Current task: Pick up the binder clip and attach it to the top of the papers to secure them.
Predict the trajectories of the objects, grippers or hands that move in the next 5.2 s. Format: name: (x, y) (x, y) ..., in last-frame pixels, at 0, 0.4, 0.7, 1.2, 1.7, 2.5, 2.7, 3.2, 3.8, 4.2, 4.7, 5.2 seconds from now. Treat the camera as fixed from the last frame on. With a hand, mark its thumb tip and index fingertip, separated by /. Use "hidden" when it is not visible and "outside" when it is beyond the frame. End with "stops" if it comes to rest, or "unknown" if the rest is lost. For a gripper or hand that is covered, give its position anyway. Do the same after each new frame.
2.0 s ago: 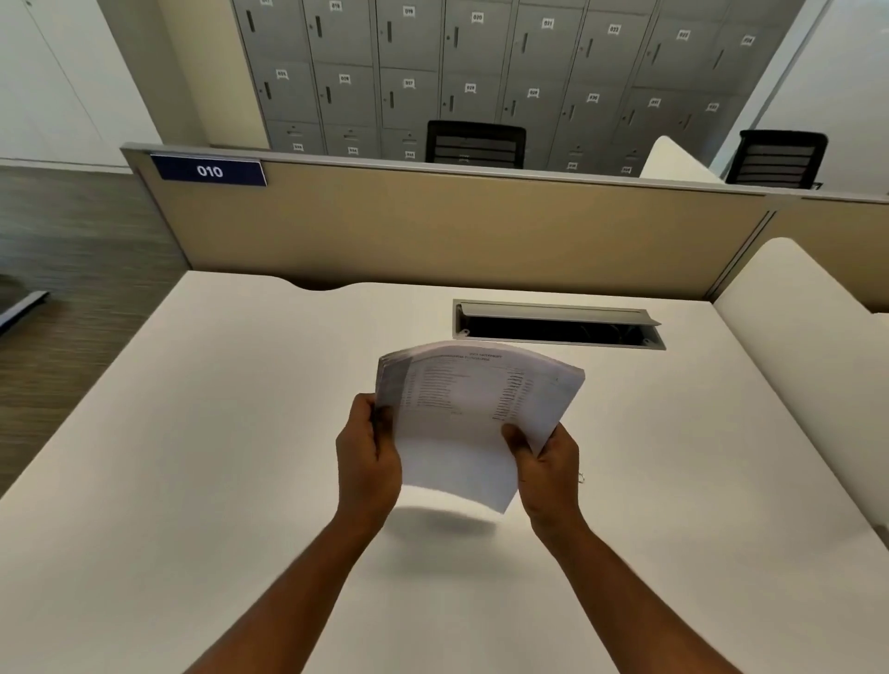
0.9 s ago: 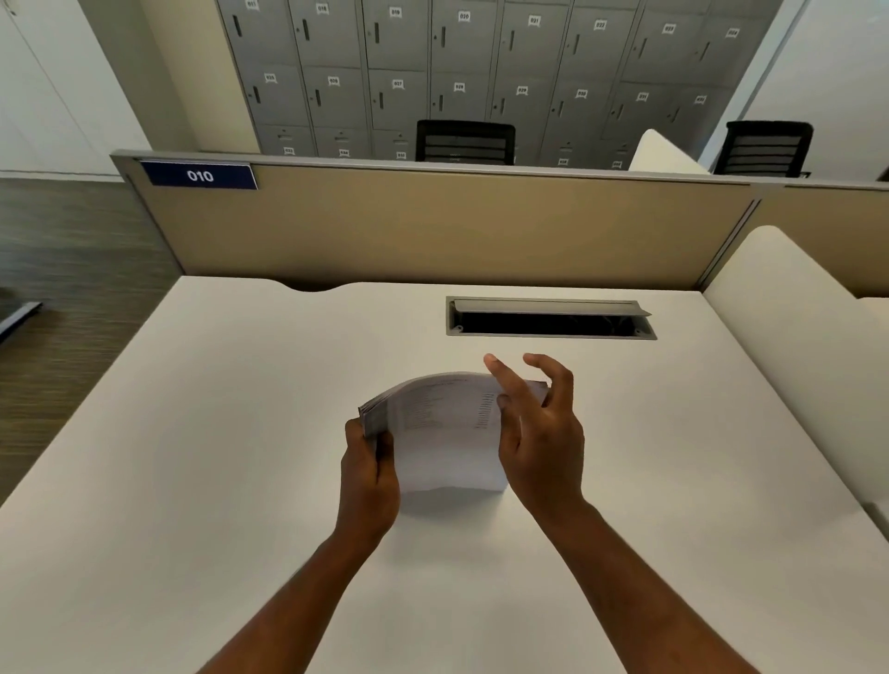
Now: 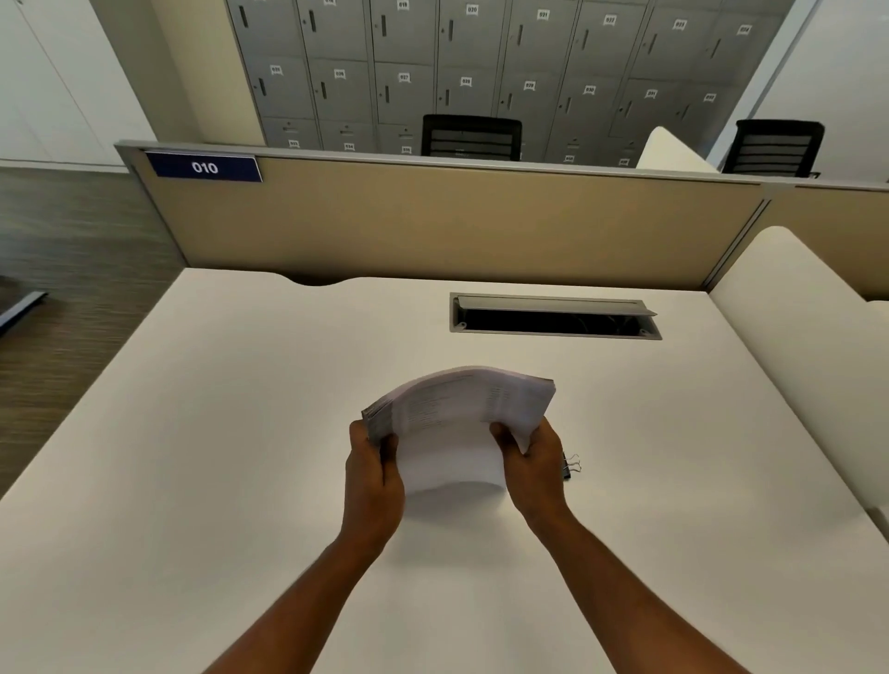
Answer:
stack of printed papers: (451, 428) (451, 432) (451, 433) (448, 470) (450, 503) (452, 422) (450, 422) (451, 418) (448, 480) (451, 518) (456, 532) (449, 538)
left hand: (388, 440)/(389, 422) (393, 455)/(391, 441) (389, 462)/(387, 451) (388, 461)/(386, 450) (395, 476)/(399, 467) (387, 419)/(389, 404) (385, 417)/(390, 403) (398, 421)/(393, 401) (402, 443)/(408, 428) (410, 471)/(415, 467) (418, 494)/(414, 485) (413, 497)/(408, 492)
right hand: (496, 424)/(501, 411) (493, 447)/(497, 436) (490, 455)/(493, 441) (484, 457)/(490, 439) (486, 486)/(491, 465) (489, 426)/(510, 400) (490, 428)/(506, 406) (487, 428)/(498, 410) (483, 449)/(489, 433) (484, 487)/(489, 468) (491, 498)/(495, 485) (576, 448)/(584, 451)

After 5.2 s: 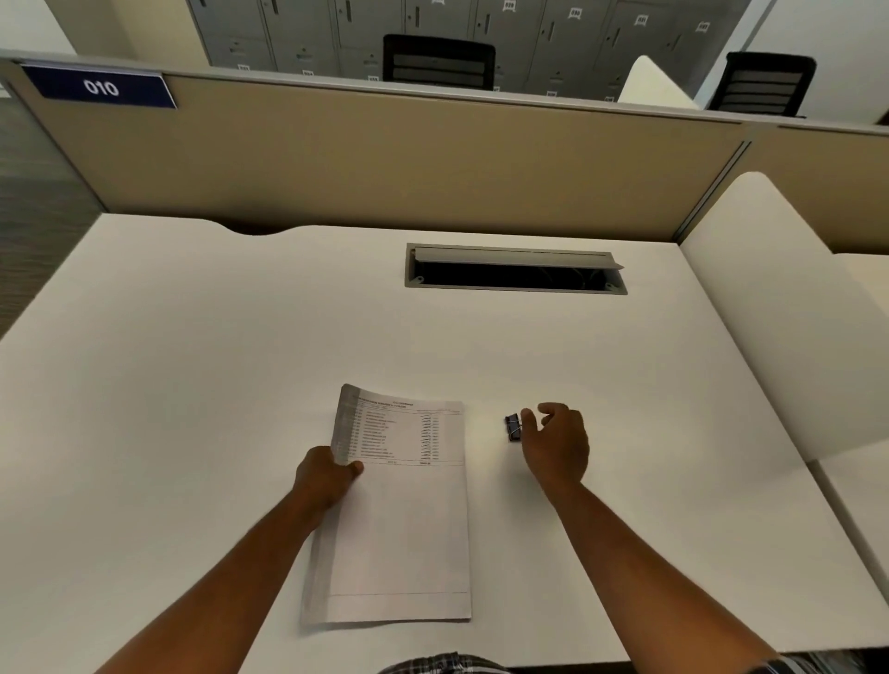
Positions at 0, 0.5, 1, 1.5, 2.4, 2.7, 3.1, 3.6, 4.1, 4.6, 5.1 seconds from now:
stack of printed papers: (396, 503) (404, 508) (421, 512) (438, 502) (431, 478) (428, 477) (429, 477) (426, 475) (419, 455) (393, 393) (382, 376)
black binder clip: (514, 428) (515, 417) (476, 416) (421, 380) (385, 364) (375, 362) (375, 362) (379, 361) (357, 347) (308, 343) (304, 314)
left hand: (357, 464)/(354, 458) (367, 469)/(361, 458) (381, 473)/(377, 462) (395, 462)/(394, 455) (391, 434)/(387, 430) (390, 431)/(384, 427) (391, 432)/(385, 427) (389, 433)/(384, 429) (376, 422)/(376, 411) (330, 396)/(332, 380) (304, 428)/(312, 427)
right hand: (528, 411)/(537, 412) (526, 411)/(527, 421) (485, 410)/(486, 394) (433, 368)/(428, 350) (401, 348)/(412, 327) (393, 345)/(403, 324) (390, 347)/(394, 327) (387, 335)/(394, 314) (470, 387)/(453, 393) (436, 397)/(440, 391) (430, 420)/(431, 404)

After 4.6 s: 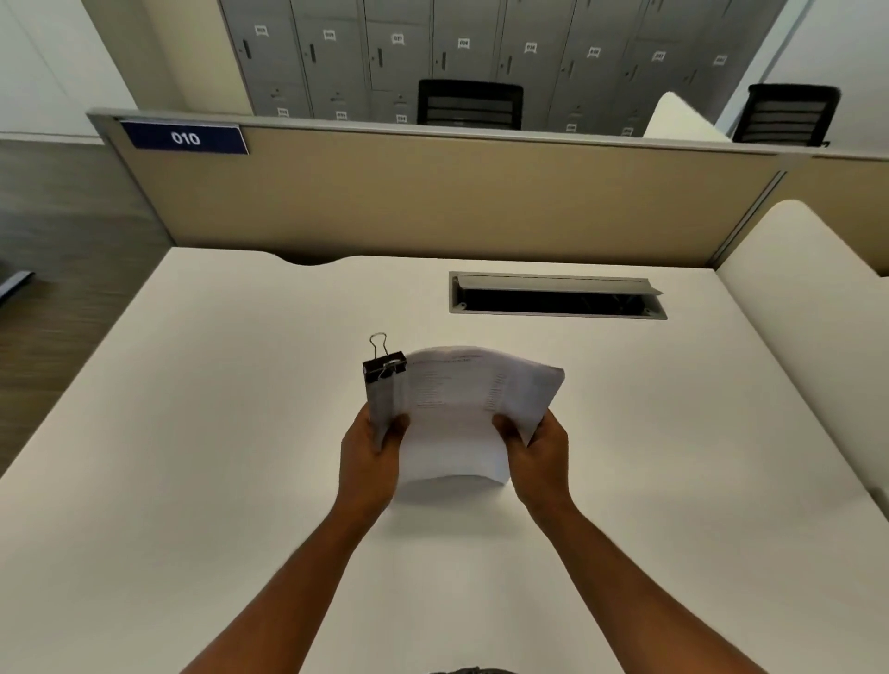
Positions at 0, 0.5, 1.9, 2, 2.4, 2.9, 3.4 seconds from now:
stack of printed papers: (457, 414) (438, 398) (401, 306) (400, 307) (398, 303) stops
black binder clip: (385, 366) (371, 340) (370, 248) stops
left hand: (399, 416)/(401, 401) (366, 448)/(373, 446) (347, 319)/(339, 314) (346, 319)/(345, 316) (342, 320)/(349, 325) (342, 319)/(350, 316) (372, 332)/(345, 314)
right hand: (497, 418)/(502, 413) (485, 441)/(485, 426) (446, 325)/(449, 328) (443, 325)/(453, 323) (444, 325)/(446, 323) (444, 328)/(447, 319) (434, 336)/(445, 335)

